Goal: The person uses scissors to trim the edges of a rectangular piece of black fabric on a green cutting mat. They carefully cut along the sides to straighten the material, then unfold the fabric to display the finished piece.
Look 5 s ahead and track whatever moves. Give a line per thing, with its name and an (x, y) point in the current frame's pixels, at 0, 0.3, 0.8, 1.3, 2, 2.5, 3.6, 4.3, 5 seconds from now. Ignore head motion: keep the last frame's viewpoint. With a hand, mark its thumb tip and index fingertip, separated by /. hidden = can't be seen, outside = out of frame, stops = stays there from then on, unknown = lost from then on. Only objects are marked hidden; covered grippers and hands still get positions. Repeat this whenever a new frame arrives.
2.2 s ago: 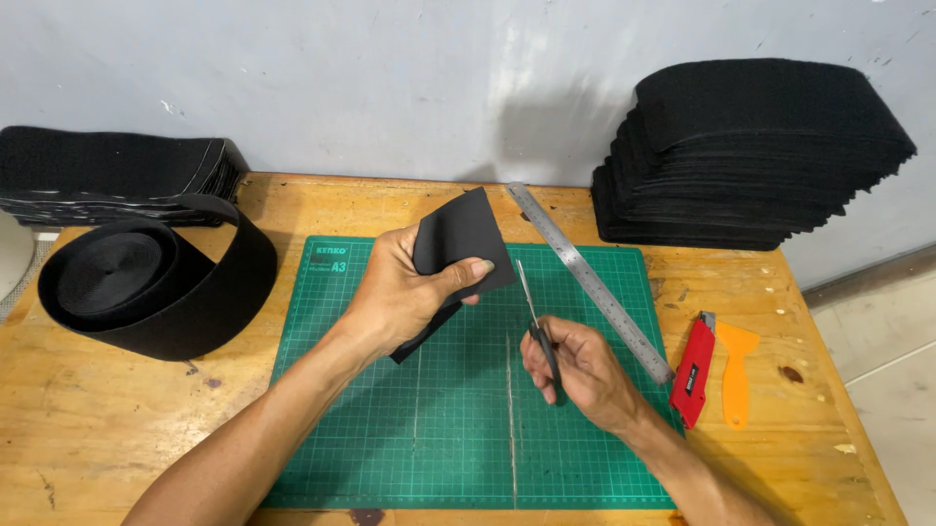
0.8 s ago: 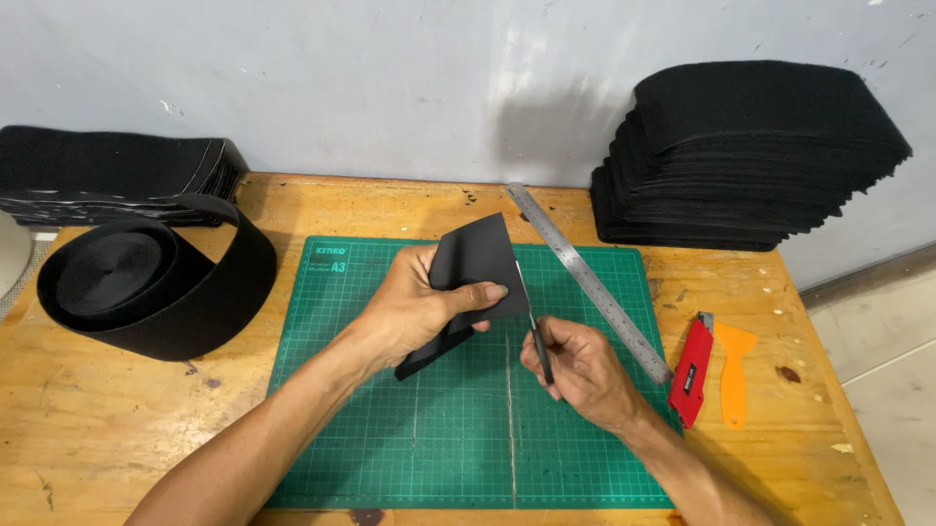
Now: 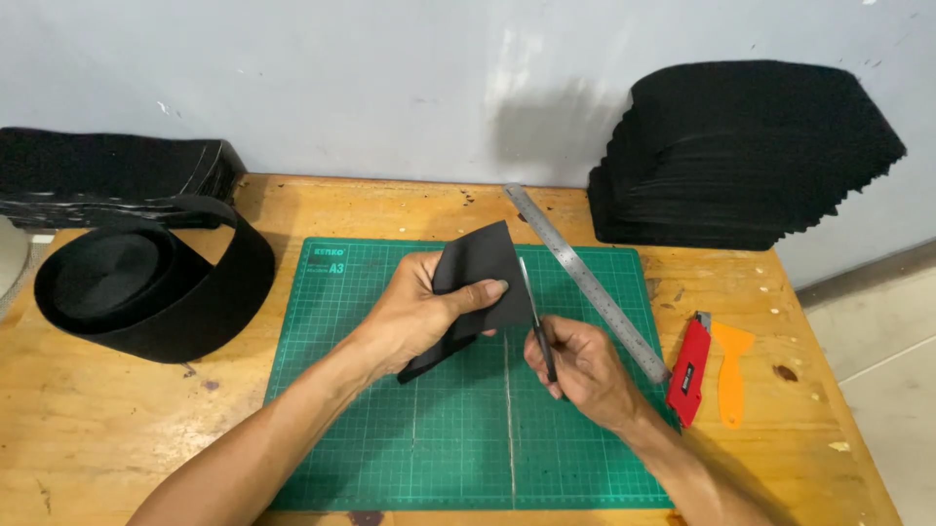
black rectangular fabric piece: (475, 272) (475, 274) (480, 280) (482, 284) (489, 294) (487, 292) (488, 292) (508, 315) (470, 252)
black-handled scissors: (538, 326) (538, 329) (541, 328) (544, 329) (545, 333) (544, 327) (544, 323) (583, 291) (542, 310)
left hand: (504, 288)/(485, 302) (510, 298)/(499, 297) (519, 302)/(510, 304) (525, 309)/(513, 310) (526, 323)/(517, 322) (523, 322)/(515, 318) (516, 322)/(509, 318) (521, 343)/(509, 324) (473, 263)/(413, 211)
right hand: (536, 343)/(532, 366) (522, 349)/(533, 363) (523, 340)/(531, 361) (521, 343)/(531, 359) (521, 338)/(527, 355) (521, 337)/(536, 352) (533, 333)/(540, 355) (560, 307)/(595, 279) (524, 342)/(552, 309)

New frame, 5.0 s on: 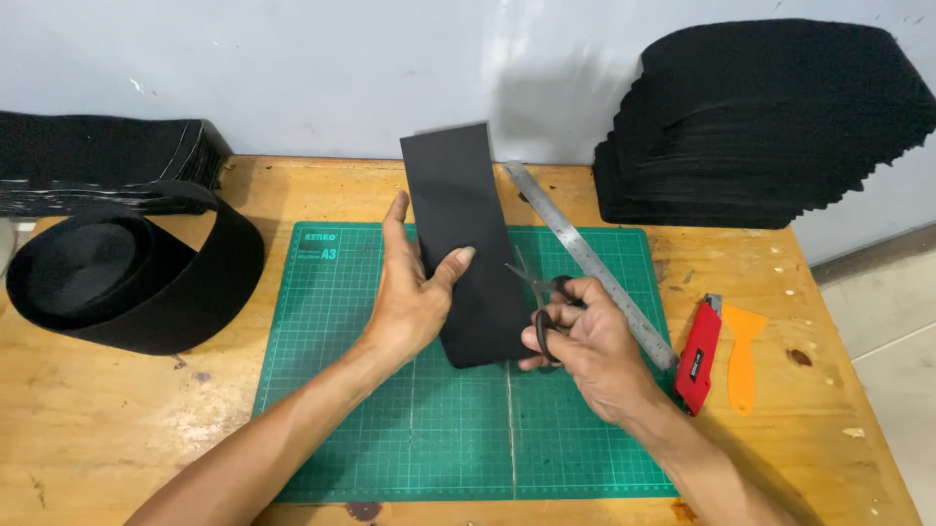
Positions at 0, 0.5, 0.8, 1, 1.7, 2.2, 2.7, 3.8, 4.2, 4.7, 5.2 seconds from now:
black rectangular fabric piece: (465, 238) (412, 266) (422, 269) (481, 275) (442, 244) (469, 393) (460, 445) (471, 236) (524, 252) (508, 280) (487, 311)
black-handled scissors: (544, 297) (564, 282) (554, 280) (571, 277) (526, 333) (658, 279) (608, 323) (596, 307) hidden hidden hidden
left hand: (469, 249)/(405, 194) (521, 356)/(505, 322) (513, 339)/(504, 333) (492, 288)/(479, 289) (464, 260)/(445, 242) (525, 377)/(508, 251) (425, 230)/(570, 278) (429, 244)/(415, 226) (507, 296)/(481, 267) (419, 229)/(415, 212) (391, 294)/(409, 275)
right hand: (525, 330)/(554, 295) (544, 311)/(577, 269) (539, 316)/(570, 277) (549, 303)/(570, 282) (514, 352)/(524, 364) (668, 300)/(594, 292) (589, 375)/(537, 320) (611, 331)/(611, 329) (549, 328)/(548, 293) (612, 296)/(602, 273) (603, 286)/(608, 284)

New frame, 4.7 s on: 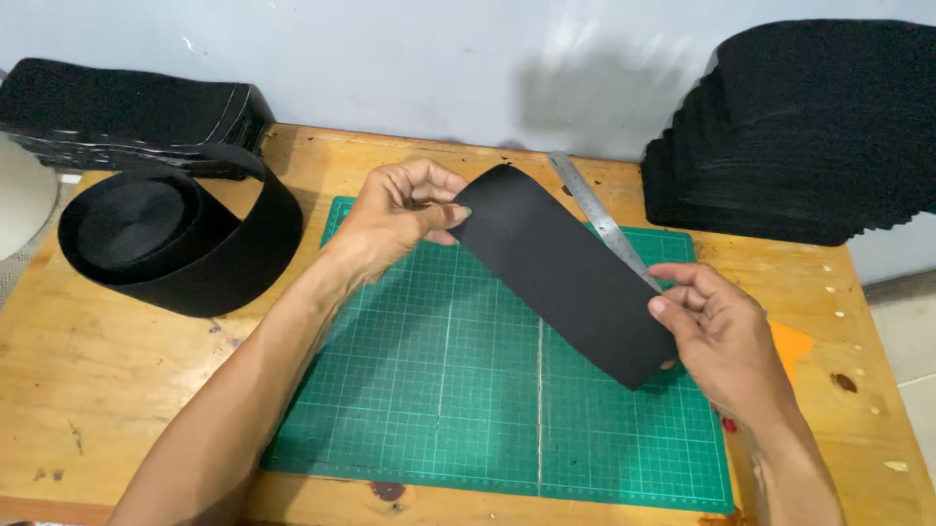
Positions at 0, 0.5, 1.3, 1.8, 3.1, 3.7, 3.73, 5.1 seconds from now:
black rectangular fabric piece: (563, 275) (538, 304) (514, 247) (470, 327) (474, 367) (487, 374) (482, 374) (440, 355)
left hand: (465, 214)/(462, 196) (430, 278)/(450, 259) (390, 261)/(398, 230) (376, 336)/(386, 308) (343, 384)/(353, 356) (317, 379)/(342, 341) (317, 379)/(342, 341) (322, 391)/(340, 341)
right hand: (657, 300)/(648, 275) (650, 289)/(654, 287) (694, 288)/(750, 269) (591, 347)/(575, 331) (611, 402)/(603, 359) (665, 414)/(629, 406) (656, 416)/(625, 407) (559, 390)/(563, 358)

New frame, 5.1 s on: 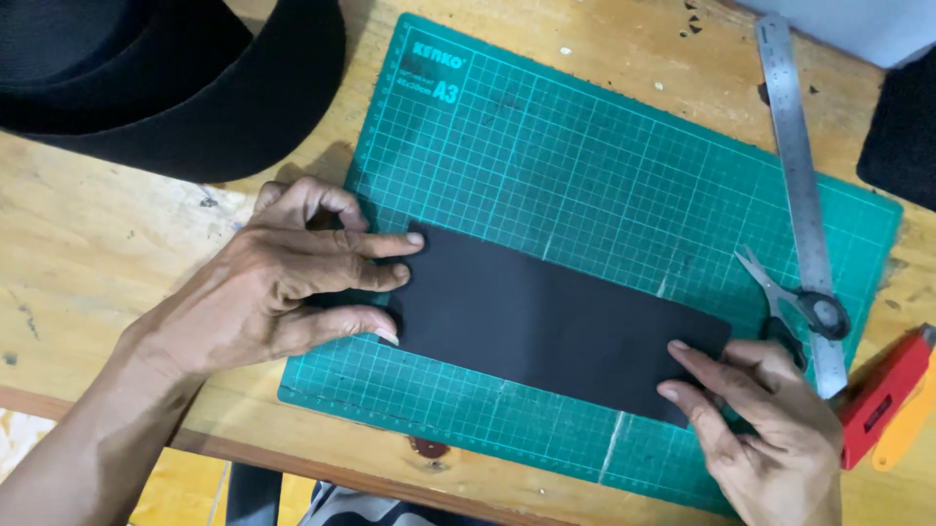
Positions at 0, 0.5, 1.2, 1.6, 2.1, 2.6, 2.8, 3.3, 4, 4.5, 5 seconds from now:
black rectangular fabric piece: (550, 324) (582, 324) (585, 332) (562, 340) (561, 338) (583, 332) (618, 337) (647, 353) (661, 354) (650, 358) (643, 353)
left hand: (381, 340)/(411, 274) (385, 338)/(416, 277) (401, 340)/(413, 291) (396, 345)/(404, 285) (391, 347)/(406, 282) (398, 340)/(410, 275) (400, 339)/(412, 278) (388, 338)/(410, 275) (396, 332)/(413, 274) (403, 340)/(420, 282) (394, 336)/(409, 275)
right hand: (670, 379)/(688, 343) (671, 387)/(687, 347) (673, 388)/(689, 347) (685, 402)/(668, 385) (689, 388)/(682, 350) (675, 387)/(701, 347) (680, 391)/(697, 355) (695, 406)/(701, 355) (701, 409)/(722, 369) (695, 409)/(713, 352) (710, 356)/(735, 329)

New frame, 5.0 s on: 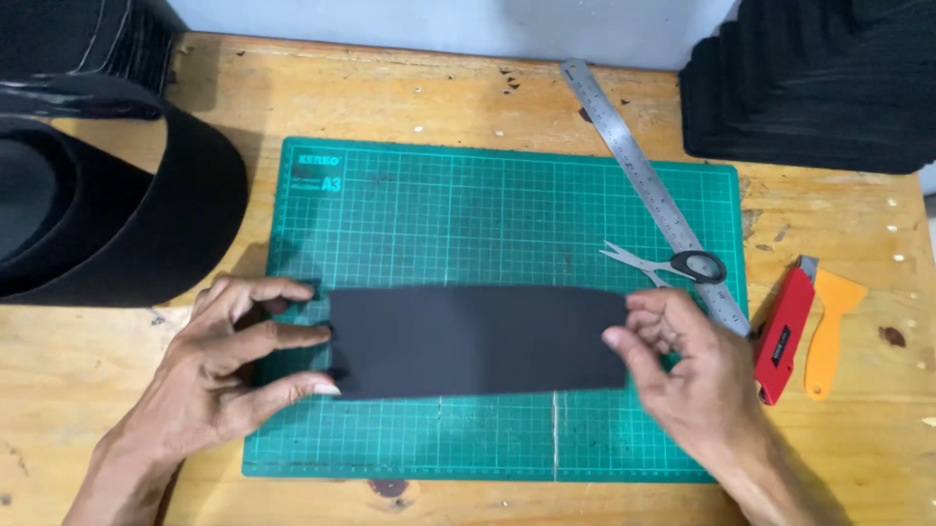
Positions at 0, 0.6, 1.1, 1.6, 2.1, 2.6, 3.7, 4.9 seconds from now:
black rectangular fabric piece: (477, 340) (518, 358) (518, 358) (468, 350) (359, 367) (423, 359) (457, 351) (358, 357)
left hand: (322, 391)/(323, 336) (291, 291)/(299, 273) (396, 239)/(373, 253) (373, 299)/(352, 276) (314, 372)/(328, 334) (300, 394)/(318, 346) (288, 390)/(304, 354) (299, 395)/(312, 354)
right hand: (610, 337)/(625, 308) (444, 222)/(401, 174) (680, 422)/(729, 368) (644, 360)/(672, 357) (604, 325)/(601, 327) (631, 350)/(636, 329) (663, 345)/(667, 330) (583, 352)/(591, 334)

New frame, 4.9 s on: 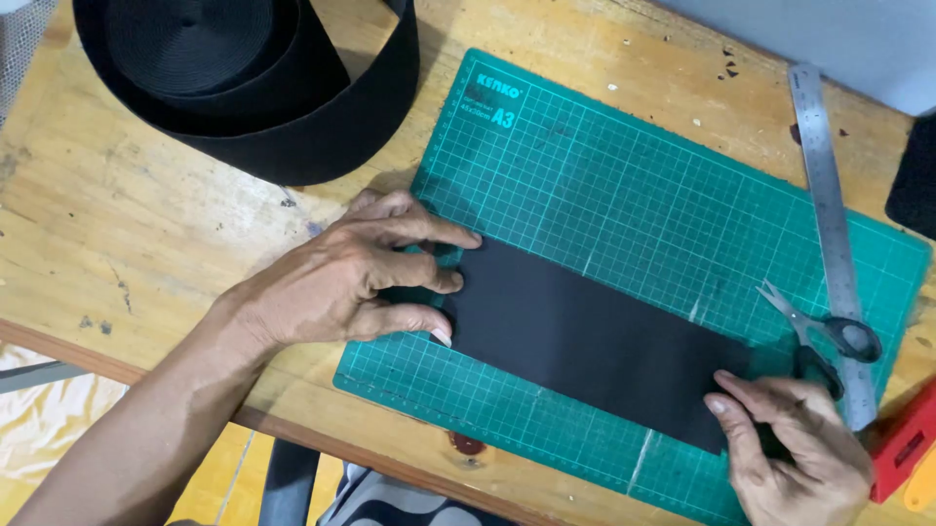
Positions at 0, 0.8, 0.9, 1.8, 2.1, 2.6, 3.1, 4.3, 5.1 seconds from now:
black rectangular fabric piece: (594, 345) (593, 344) (594, 344) (620, 342) (628, 346) (621, 346) (607, 354) (605, 344) (611, 339)
left hand: (440, 339)/(454, 298) (438, 337)/(455, 289) (438, 338)/(454, 291) (439, 331)/(465, 293) (446, 337)/(468, 292) (455, 343)/(469, 295) (449, 346)/(460, 304) (445, 338)/(454, 298) (460, 336)/(471, 296)
right hand: (709, 386)/(728, 372) (719, 386)/(724, 363) (719, 391)/(725, 363) (719, 391)/(731, 377) (726, 392)/(734, 379) (732, 390)/(735, 373) (723, 387)/(745, 364) (731, 391)/(752, 369) (723, 398)/(730, 380)

